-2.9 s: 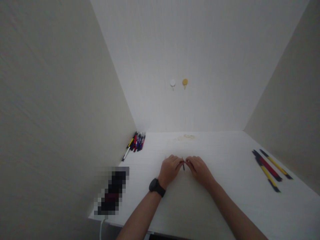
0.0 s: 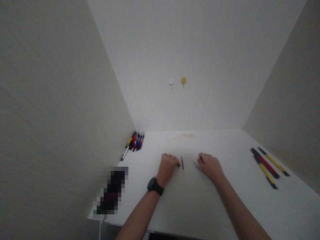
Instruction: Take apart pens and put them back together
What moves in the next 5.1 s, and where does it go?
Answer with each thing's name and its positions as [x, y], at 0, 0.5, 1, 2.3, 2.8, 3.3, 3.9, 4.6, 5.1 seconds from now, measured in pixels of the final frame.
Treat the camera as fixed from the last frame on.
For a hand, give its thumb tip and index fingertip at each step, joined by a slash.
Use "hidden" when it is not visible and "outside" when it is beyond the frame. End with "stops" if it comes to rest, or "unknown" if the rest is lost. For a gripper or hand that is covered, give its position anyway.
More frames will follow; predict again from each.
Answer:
left hand: [175, 163]/[181, 167] [165, 157]/[171, 152] [163, 152]/[165, 151] [142, 151]/[146, 159] [142, 151]/[147, 160] [143, 151]/[147, 160] [143, 150]/[147, 160] [158, 152]/[157, 164] [162, 153]/[160, 165]
right hand: [200, 159]/[201, 160] [199, 160]/[201, 162] [204, 154]/[205, 158] [204, 156]/[210, 163] [204, 156]/[209, 162] [204, 156]/[209, 162] [204, 156]/[209, 162] [204, 156]/[209, 162] [198, 157]/[203, 163]

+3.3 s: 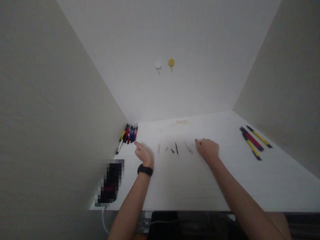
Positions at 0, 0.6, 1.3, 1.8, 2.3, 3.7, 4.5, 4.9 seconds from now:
black pen clicker: [173, 151] [173, 151] [173, 151] [173, 151] [172, 151] [169, 145] [172, 145] [173, 146]
left hand: [136, 142]/[141, 150] [136, 141]/[142, 150] [152, 141]/[152, 153] [155, 142]/[154, 153] [175, 149]/[171, 146] [170, 146]/[169, 147] stops
right hand: [197, 140]/[202, 145] [197, 140]/[201, 145] [197, 140]/[202, 145] [191, 141]/[196, 146] [192, 142]/[195, 143] [185, 140]/[186, 140] [179, 144]/[179, 145] [178, 146]/[178, 146]

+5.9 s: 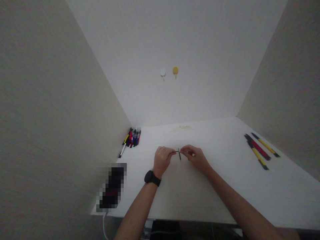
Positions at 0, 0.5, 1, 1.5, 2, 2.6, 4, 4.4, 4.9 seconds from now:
clear upper pen barrel: [187, 153] [186, 154] [186, 155] [187, 155] [187, 153] [188, 151] [189, 149] [190, 147] [196, 142]
black pen clicker: [176, 152] [175, 153] [175, 153] [174, 151] [172, 148] [173, 148] hidden hidden [195, 148]
left hand: [175, 153]/[175, 153] [176, 153]/[175, 154] [175, 153]/[176, 154] [176, 153]/[176, 151] [173, 150]/[173, 149] [173, 149]/[173, 149] [160, 146]/[164, 147] [183, 159]/[183, 155] [183, 163]/[183, 163]
right hand: [181, 152]/[182, 152] [181, 153]/[179, 154] [181, 154]/[181, 159] [180, 153]/[182, 159] [189, 148]/[194, 151] [185, 150]/[184, 151] [186, 147]/[185, 148] [188, 145]/[188, 145] [197, 140]/[196, 140]

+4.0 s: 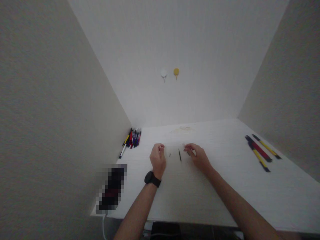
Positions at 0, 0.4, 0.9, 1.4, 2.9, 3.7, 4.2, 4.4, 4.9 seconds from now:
black ink refill: [180, 156] [180, 155] [182, 158] [186, 165] [167, 148] [163, 144] [165, 145] [166, 145] [175, 152]
clear upper pen barrel: [189, 150] [191, 148] [196, 143] [201, 143] [185, 154] [183, 160] stops
black pen clicker: hidden hidden [195, 150] [198, 149] hidden [186, 166] stops
left hand: [161, 147]/[164, 148] [183, 160]/[183, 156] [183, 165]/[183, 164] [182, 163]/[184, 164] [169, 149]/[170, 150] [165, 146]/[163, 143] [166, 146]/[164, 143] [167, 146]/[164, 143] [172, 148]/[173, 148]
right hand: [186, 148]/[185, 149] [189, 146]/[189, 146] [197, 141]/[196, 142] [200, 140]/[200, 141] [183, 153]/[182, 154] [181, 159]/[179, 158] stops

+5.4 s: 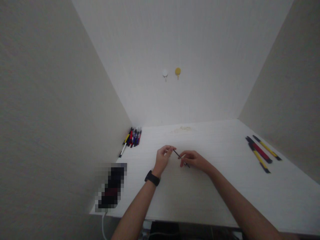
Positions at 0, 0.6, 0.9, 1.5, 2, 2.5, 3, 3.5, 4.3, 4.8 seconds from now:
black ink refill: [177, 153] [178, 149] [181, 146] [183, 143] [182, 144] [181, 145] [179, 146] [176, 150] [174, 152] [174, 152]
clear upper pen barrel: [184, 161] [183, 160] [184, 157] [187, 154] [186, 155] [185, 155] [185, 157] stops
small metal pen spring: [170, 155] [170, 155] [170, 154] [170, 151] [170, 149] [172, 150] [170, 146] [167, 144] stops
left hand: [173, 148]/[175, 150] [166, 146]/[170, 143] [170, 153]/[168, 152] [171, 150]/[171, 151] [169, 147]/[170, 150] [171, 148]/[168, 150] [169, 148]/[170, 148] [165, 145]/[165, 145] stops
right hand: [181, 160]/[179, 159] [182, 158]/[180, 157] [183, 155]/[182, 154] [184, 151]/[184, 151] [184, 152]/[183, 152] [183, 153]/[183, 153] [183, 154]/[182, 154] [182, 157]/[179, 156] stops

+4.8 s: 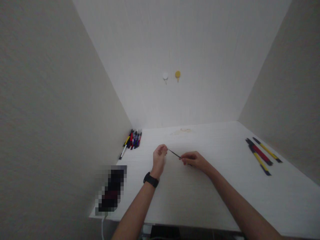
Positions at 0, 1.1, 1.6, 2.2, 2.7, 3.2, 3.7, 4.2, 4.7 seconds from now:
small metal pen spring: [167, 149] [174, 145] [174, 145] [174, 146] [170, 151] [170, 151] [170, 151] [170, 150] hidden
clear lower pen barrel: hidden hidden [163, 152] [163, 147] [163, 147] [164, 147] [164, 147] [165, 147] [171, 152]
left hand: [166, 147]/[168, 149] [157, 147]/[159, 149] [164, 153]/[165, 149] [164, 146]/[164, 147] [162, 145]/[162, 148] [163, 146]/[163, 147] [163, 145]/[162, 147] [163, 145]/[163, 147] [176, 152]/[174, 152]

